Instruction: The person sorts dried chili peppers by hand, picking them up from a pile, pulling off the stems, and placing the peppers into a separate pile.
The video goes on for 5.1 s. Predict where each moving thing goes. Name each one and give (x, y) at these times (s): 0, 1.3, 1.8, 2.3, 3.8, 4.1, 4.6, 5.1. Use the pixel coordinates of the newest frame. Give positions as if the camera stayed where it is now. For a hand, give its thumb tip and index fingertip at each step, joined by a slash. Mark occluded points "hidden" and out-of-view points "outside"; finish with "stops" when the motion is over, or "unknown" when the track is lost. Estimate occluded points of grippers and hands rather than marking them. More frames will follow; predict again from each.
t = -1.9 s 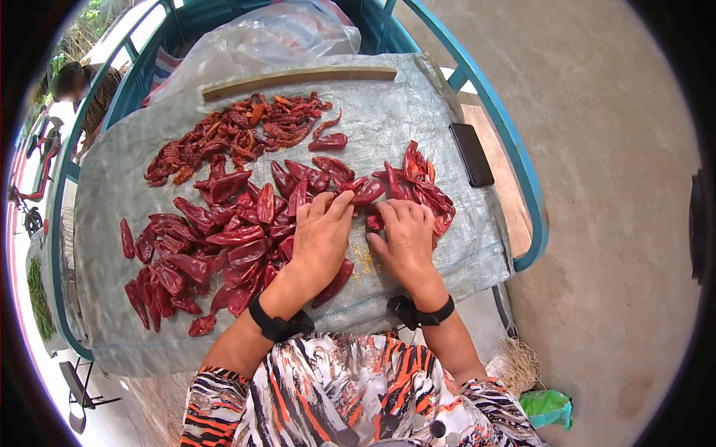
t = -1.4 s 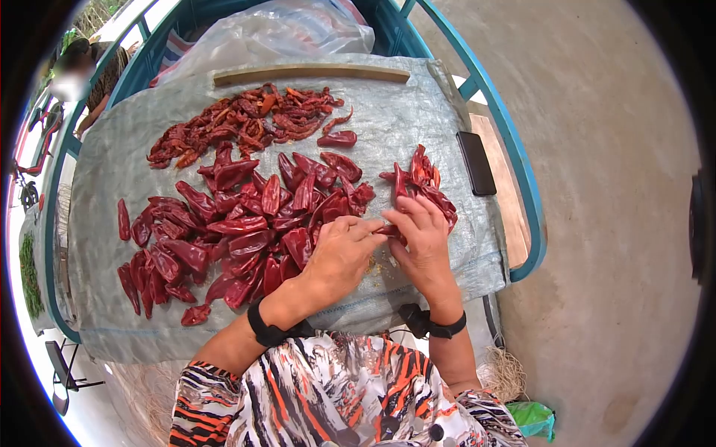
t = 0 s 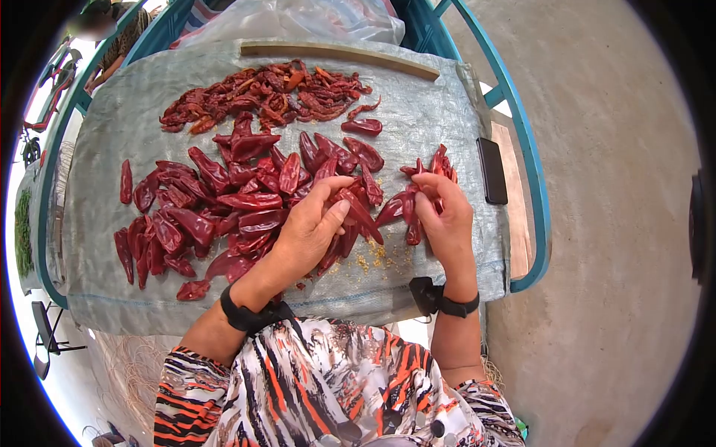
short dried red chili: (362, 126) (358, 127) (378, 131) (402, 143) (418, 147) stops
long dried red chili: hidden hidden hidden hidden (355, 215) (376, 217) (396, 210) hidden
left hand: (346, 204)/(349, 181) (343, 215)/(339, 171) (338, 209)/(340, 171) (332, 200)/(339, 186) (334, 199)/(335, 185) (350, 209)/(352, 193) (365, 238)/(369, 233) (358, 249)/(369, 246)
right hand: (413, 198)/(413, 183) (372, 152)/(364, 109) (385, 149)/(382, 125) (404, 162)/(410, 148) (414, 222)/(401, 211) (407, 227)/(412, 207) (421, 222)/(427, 204) (376, 193)/(379, 182)

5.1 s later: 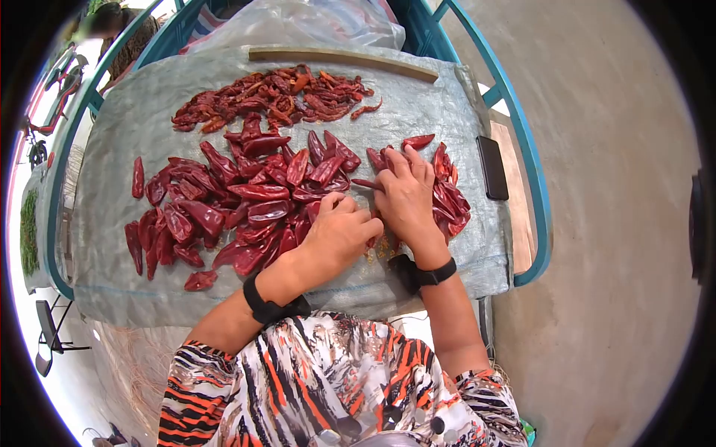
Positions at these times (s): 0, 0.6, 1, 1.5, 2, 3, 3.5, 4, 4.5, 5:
pointed dried red chili: (342, 151) (338, 148) (366, 149) (361, 160) hidden hidden hidden hidden hidden hidden
slim dried red chili: hidden hidden (335, 158) (333, 160) (351, 182) hidden hidden hidden hidden hidden
large dark dried chili: (315, 148) (315, 148) (315, 148) (315, 148) (315, 148) (336, 148) (360, 134) (370, 162) stops
broad dried red chili: hidden hidden hidden hidden hidden hidden (328, 168) (319, 153) (386, 197) (387, 199)
left hand: (362, 240)/(373, 236) (336, 194)/(341, 174) (330, 190)/(337, 168) (317, 188)/(329, 178) (336, 204)/(342, 204) (315, 193)/(317, 183) (317, 181)/(315, 178) (313, 176)/(312, 161) (332, 211)/(351, 190) (345, 213)/(353, 197)
right hand: (379, 188)/(381, 176) (353, 162)/(352, 138) (382, 157)/(380, 134) (372, 174)/(371, 156) (358, 186)/(352, 167) (347, 162)/(344, 138) (363, 145)/(372, 131) (384, 166)/(394, 146) (402, 192)/(408, 165) (371, 211)/(371, 192)

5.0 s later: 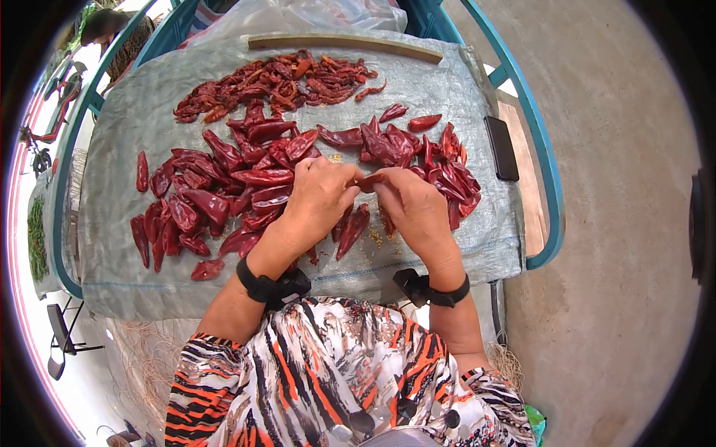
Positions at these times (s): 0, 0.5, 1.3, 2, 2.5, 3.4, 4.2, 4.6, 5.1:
glossy dried red chili: (352, 230) (349, 237) (361, 195) hidden hidden hidden hidden hidden hidden
wrinkled dried red chili: hidden hidden hidden (323, 204) (347, 186) (349, 184) hidden hidden hidden
left hand: (352, 195)/(359, 179) (336, 218)/(350, 180) (342, 196)/(350, 184) (298, 204)/(312, 165) (323, 197)/(330, 170) (350, 209)/(344, 170) (299, 160)/(295, 151) (292, 155)/(283, 148) (285, 174)/(287, 148)
right hand: (378, 192)/(378, 173) (363, 235)/(359, 221) (369, 213)/(370, 172) (331, 212)/(331, 175) (347, 203)/(349, 168) (357, 190)/(353, 169) (317, 164)/(315, 145) (356, 135)/(362, 113) (359, 134)/(367, 109)

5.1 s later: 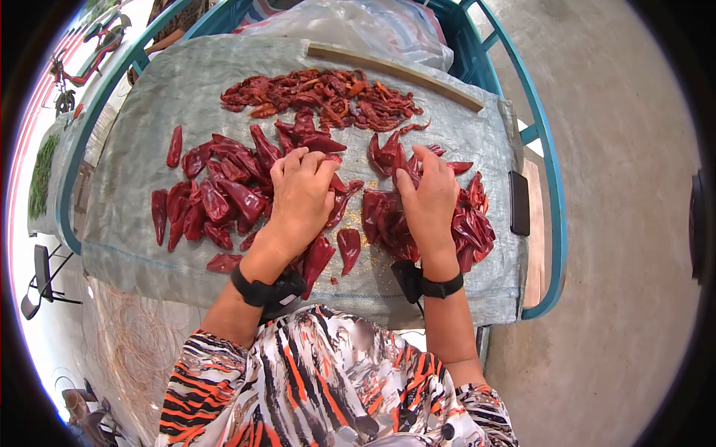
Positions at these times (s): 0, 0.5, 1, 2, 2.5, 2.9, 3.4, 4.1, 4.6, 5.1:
long dried red chili: (345, 201) (344, 203) (393, 182) hidden hidden hidden hidden hidden hidden hidden
curved dried red chili: hidden hidden (341, 170) (346, 192) (394, 182) stops
bright dried red chili: hidden hidden hidden hidden hidden hidden hidden (330, 238) (342, 225) hidden
left hand: (327, 189)/(337, 165) (327, 195)/(331, 173) (341, 183)/(338, 160) (337, 206)/(335, 190) (327, 242)/(323, 221) (322, 248)/(324, 235) (334, 231)/(341, 215) (281, 249)/(281, 238) (309, 234)/(315, 212) (298, 242)/(302, 221)
right hand: (405, 169)/(418, 148) (368, 193)/(361, 187) (423, 182)/(423, 174) (375, 215)/(384, 189) (414, 188)/(418, 174) (346, 247)/(345, 224) (362, 236)/(370, 206) (350, 253)/(343, 230) (358, 244)/(360, 224) (341, 242)/(340, 217)

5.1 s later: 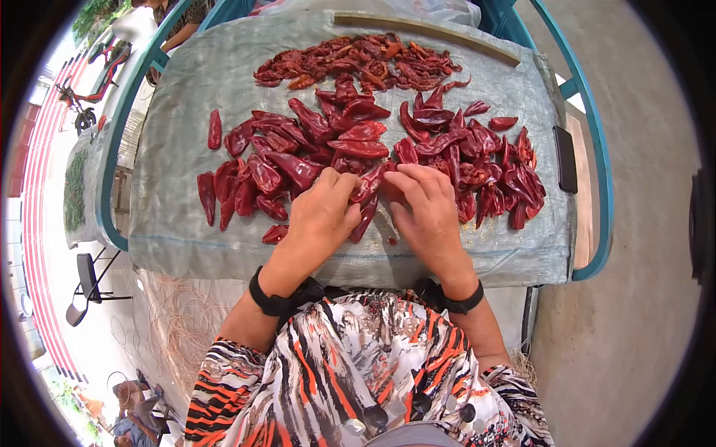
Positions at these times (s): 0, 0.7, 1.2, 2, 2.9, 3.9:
glossy dark dried chili: hidden (371, 209) (356, 159) hidden hidden hidden
bright dried red chili: (359, 149) (359, 149) (359, 149) (367, 135) hidden hidden
left hand: (353, 206)/(356, 185) (349, 230)/(365, 201) (334, 166)/(342, 145) (347, 149)/(349, 137) (340, 156)/(348, 140) (347, 130)/(338, 116)
right hand: (398, 202)/(395, 176) (449, 174)/(461, 151) (432, 125)/(431, 107) (376, 151)/(373, 126) (377, 132)/(366, 117) (395, 96)/(386, 95)

